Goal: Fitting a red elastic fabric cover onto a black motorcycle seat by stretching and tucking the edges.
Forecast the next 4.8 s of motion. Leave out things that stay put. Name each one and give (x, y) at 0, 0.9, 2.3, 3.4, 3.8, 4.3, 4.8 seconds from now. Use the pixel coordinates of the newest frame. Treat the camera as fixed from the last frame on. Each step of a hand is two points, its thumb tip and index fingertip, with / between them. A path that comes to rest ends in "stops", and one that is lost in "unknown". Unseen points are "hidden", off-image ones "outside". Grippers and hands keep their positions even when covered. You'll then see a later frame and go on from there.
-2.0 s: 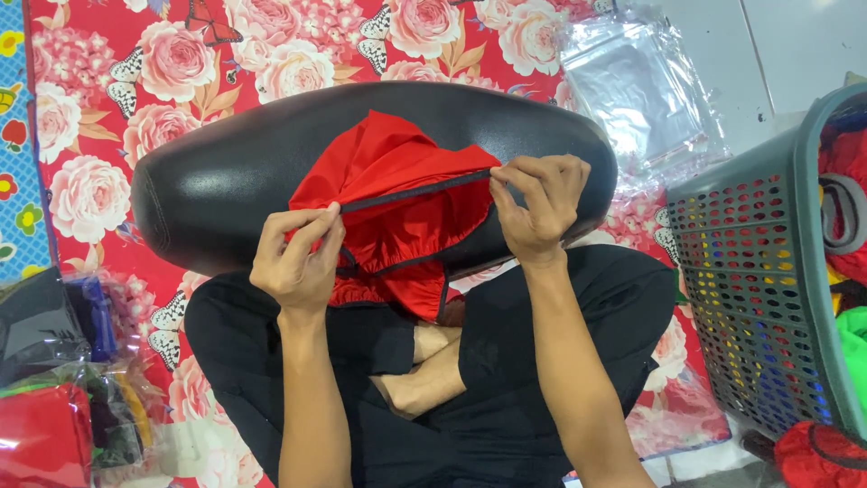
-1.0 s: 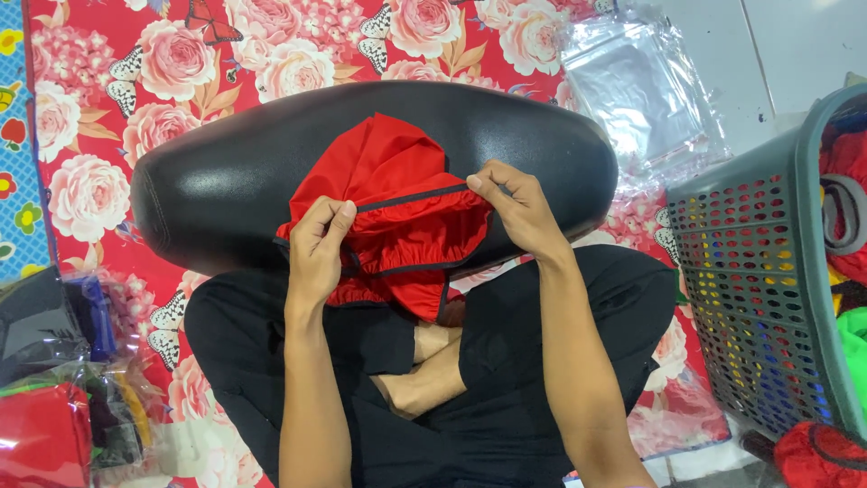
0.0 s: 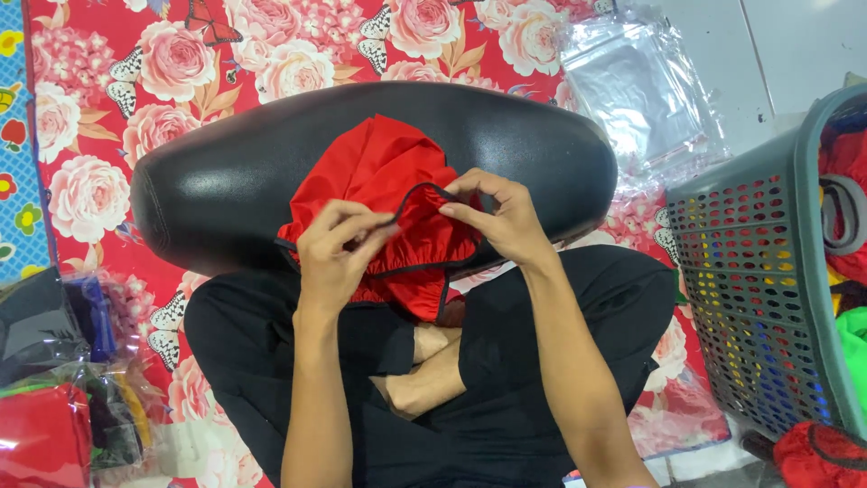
left hand: (394, 225)/(391, 216) (339, 206)/(344, 212) (345, 210)/(352, 234) (375, 224)/(368, 217) (376, 222)/(370, 196) (373, 209)/(378, 227) (334, 205)/(342, 218)
right hand: (441, 209)/(443, 195) (476, 188)/(470, 186) (461, 189)/(461, 211) (460, 200)/(457, 198) (475, 174)/(478, 182) (431, 206)/(430, 211) (478, 171)/(472, 177)

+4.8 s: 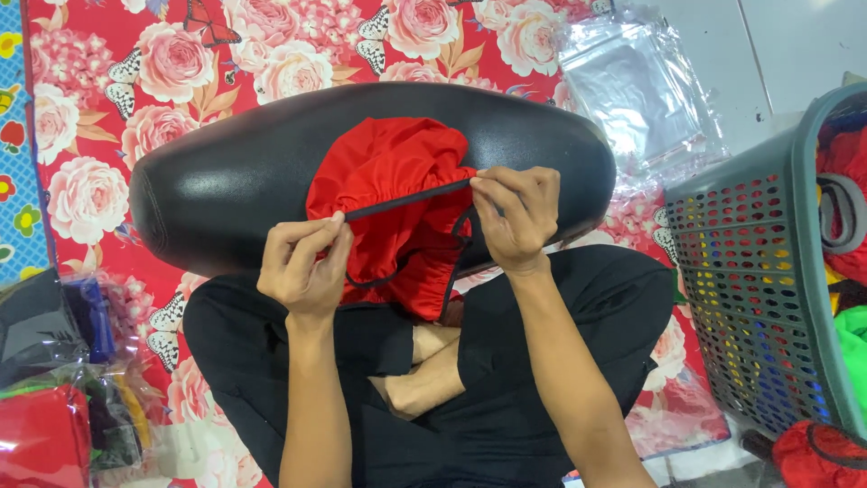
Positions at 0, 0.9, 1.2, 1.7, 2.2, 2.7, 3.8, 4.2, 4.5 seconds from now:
left hand: (333, 206)/(341, 219) (375, 213)/(374, 209) (343, 213)/(347, 229) (332, 210)/(335, 226) (343, 206)/(362, 203) (389, 210)/(395, 222) (310, 206)/(315, 207) (354, 219)/(358, 225) (325, 208)/(336, 220)
right hand: (476, 171)/(470, 178) (450, 180)/(446, 176) (455, 184)/(454, 203) (471, 176)/(467, 194) (460, 178)/(459, 170) (433, 201)/(437, 210) (504, 153)/(499, 157) (457, 194)/(454, 201) (474, 174)/(470, 188)

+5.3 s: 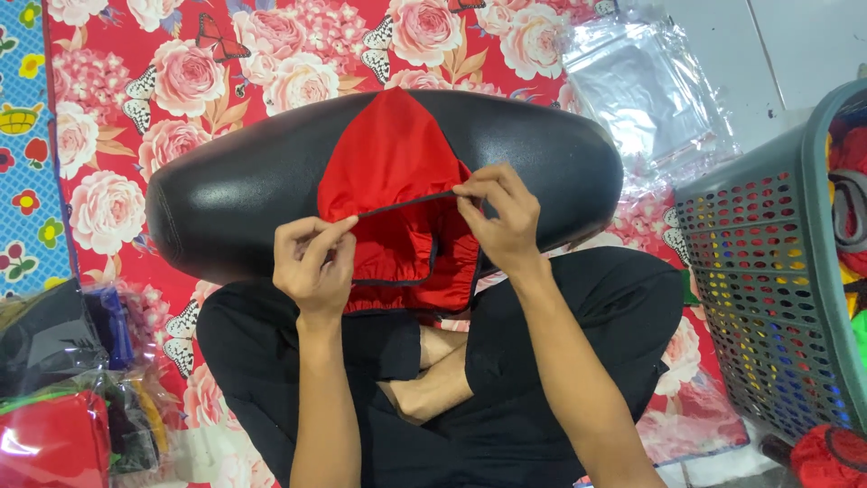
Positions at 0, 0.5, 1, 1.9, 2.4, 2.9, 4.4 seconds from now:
left hand: (332, 221)/(352, 213) (395, 220)/(398, 222) (327, 209)/(328, 217) (351, 216)/(355, 208) (367, 219)/(358, 206) (360, 218)/(362, 223) (405, 226)/(409, 219)
right hand: (460, 185)/(453, 186) (431, 209)/(436, 212) (436, 203)/(428, 208) (463, 180)/(456, 179) (419, 232)/(421, 203) (461, 181)/(451, 209) (428, 213)/(429, 222)

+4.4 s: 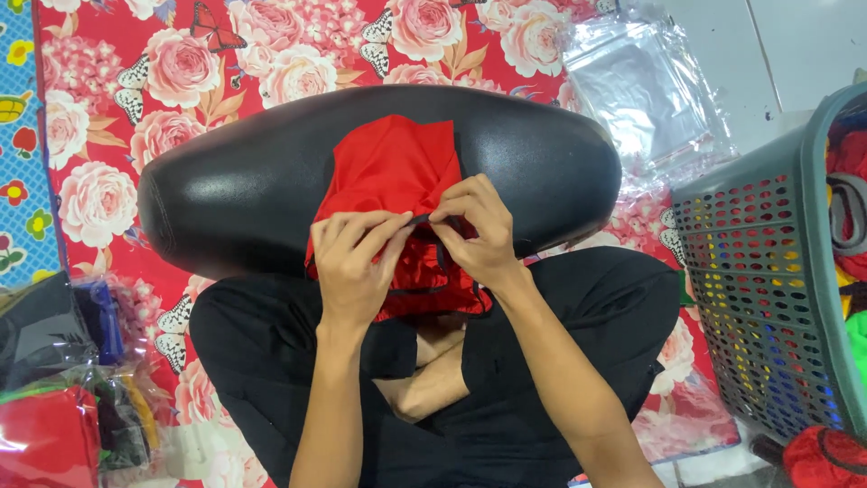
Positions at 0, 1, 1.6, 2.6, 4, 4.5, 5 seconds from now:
left hand: (405, 222)/(409, 215) (315, 211)/(330, 212) (360, 211)/(370, 229) (356, 204)/(364, 214) (355, 217)/(363, 222) (343, 211)/(354, 216) (374, 223)/(374, 213)
right hand: (428, 209)/(429, 218) (516, 151)/(510, 163) (464, 192)/(456, 192) (475, 174)/(471, 181) (480, 183)/(476, 189) (523, 151)/(516, 158) (454, 202)/(448, 210)

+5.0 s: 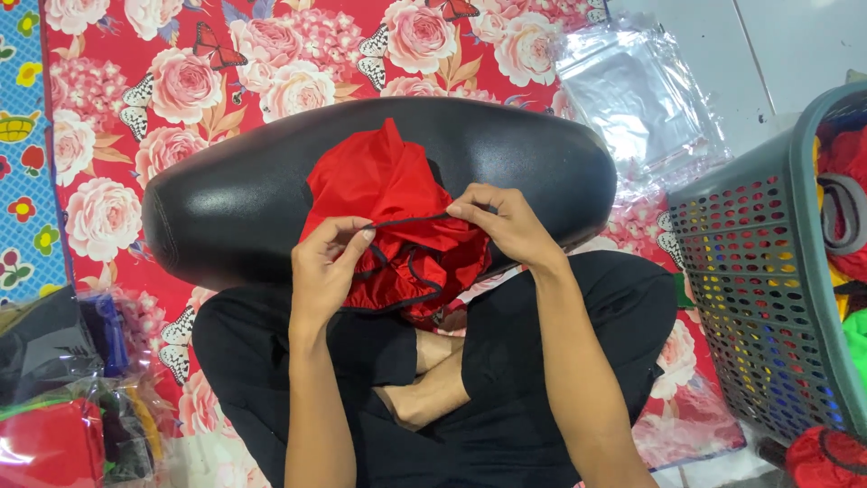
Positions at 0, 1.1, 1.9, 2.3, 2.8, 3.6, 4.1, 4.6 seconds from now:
left hand: (371, 232)/(370, 222) (363, 223)/(370, 231) (403, 231)/(407, 226) (341, 225)/(351, 233) (321, 223)/(332, 229) (370, 226)/(370, 221) (335, 221)/(344, 241) (337, 222)/(346, 242)
right hand: (449, 209)/(444, 218) (460, 198)/(459, 210) (431, 214)/(437, 223) (457, 193)/(457, 203) (492, 165)/(489, 173) (449, 203)/(448, 198) (474, 180)/(472, 209) (477, 179)/(475, 205)

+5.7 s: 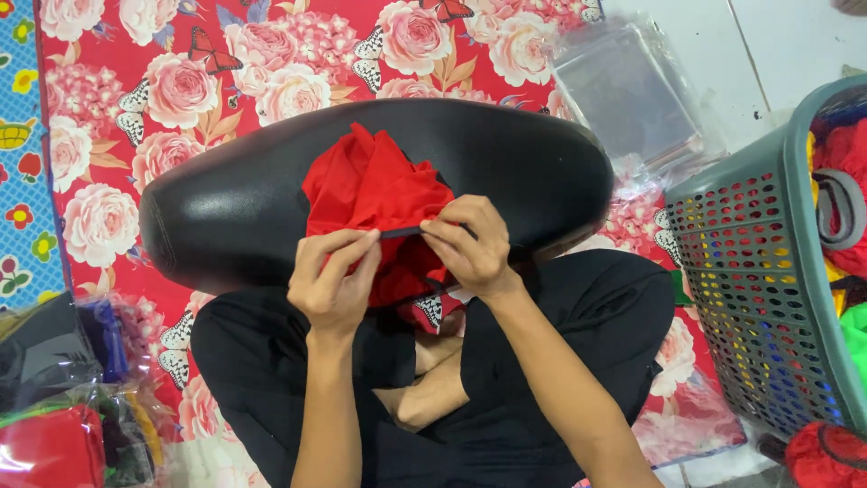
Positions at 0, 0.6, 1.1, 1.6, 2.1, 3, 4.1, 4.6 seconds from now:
left hand: (371, 227)/(376, 237) (322, 222)/(331, 228) (309, 219)/(319, 223) (349, 229)/(359, 242) (320, 223)/(326, 253) (356, 246)/(361, 222) (316, 229)/(329, 236) (304, 229)/(319, 232)
right hand: (423, 224)/(424, 224) (480, 180)/(472, 181) (491, 169)/(488, 165) (450, 207)/(447, 216) (483, 175)/(483, 202) (467, 198)/(463, 209) (458, 190)/(457, 196) (509, 167)/(507, 168)

